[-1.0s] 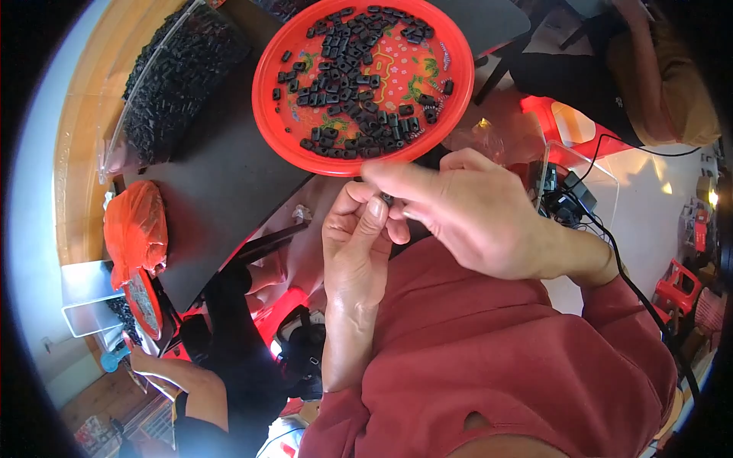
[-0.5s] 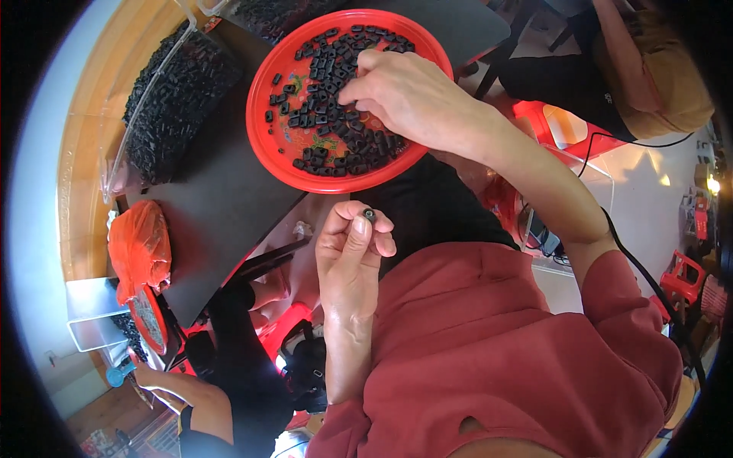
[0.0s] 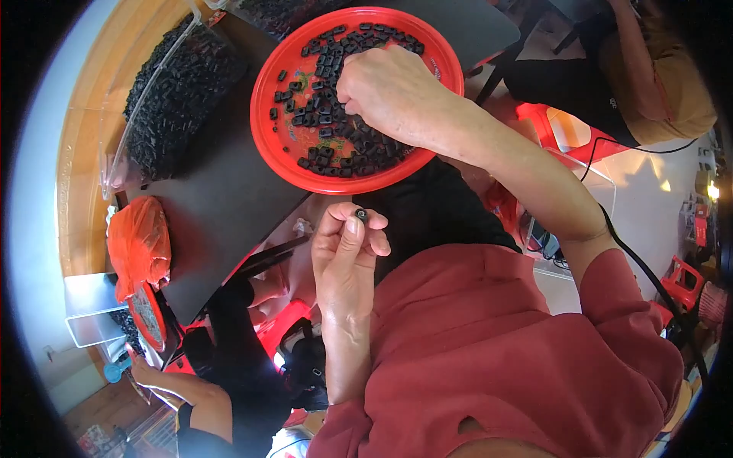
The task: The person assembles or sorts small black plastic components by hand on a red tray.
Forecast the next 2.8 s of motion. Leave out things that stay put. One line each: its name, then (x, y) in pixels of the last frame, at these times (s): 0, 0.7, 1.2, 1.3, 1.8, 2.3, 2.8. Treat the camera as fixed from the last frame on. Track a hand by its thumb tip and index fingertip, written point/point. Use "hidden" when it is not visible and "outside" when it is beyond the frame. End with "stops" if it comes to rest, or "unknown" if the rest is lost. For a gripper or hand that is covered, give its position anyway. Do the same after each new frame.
small black plastic plunger with metal spring: (361, 214) (363, 211) (378, 225) (382, 227) (389, 225) (401, 223) (416, 239)
small black rectangular plastic housing: hidden (364, 203) (384, 223) (388, 223) (394, 223) (407, 220) (421, 236)
left hand: (349, 220)/(356, 213) (349, 214)/(352, 204) (370, 228)/(364, 226) (375, 230)/(367, 228) (386, 229)/(380, 231) (396, 228)/(394, 229) (414, 243)/(409, 244)
right hand: (356, 103)/(358, 97) (384, 204)/(379, 195) (402, 224)/(400, 215) (404, 228)/(403, 218) (409, 229)/(410, 225) (417, 228)/(421, 227) (426, 250)/(429, 247)

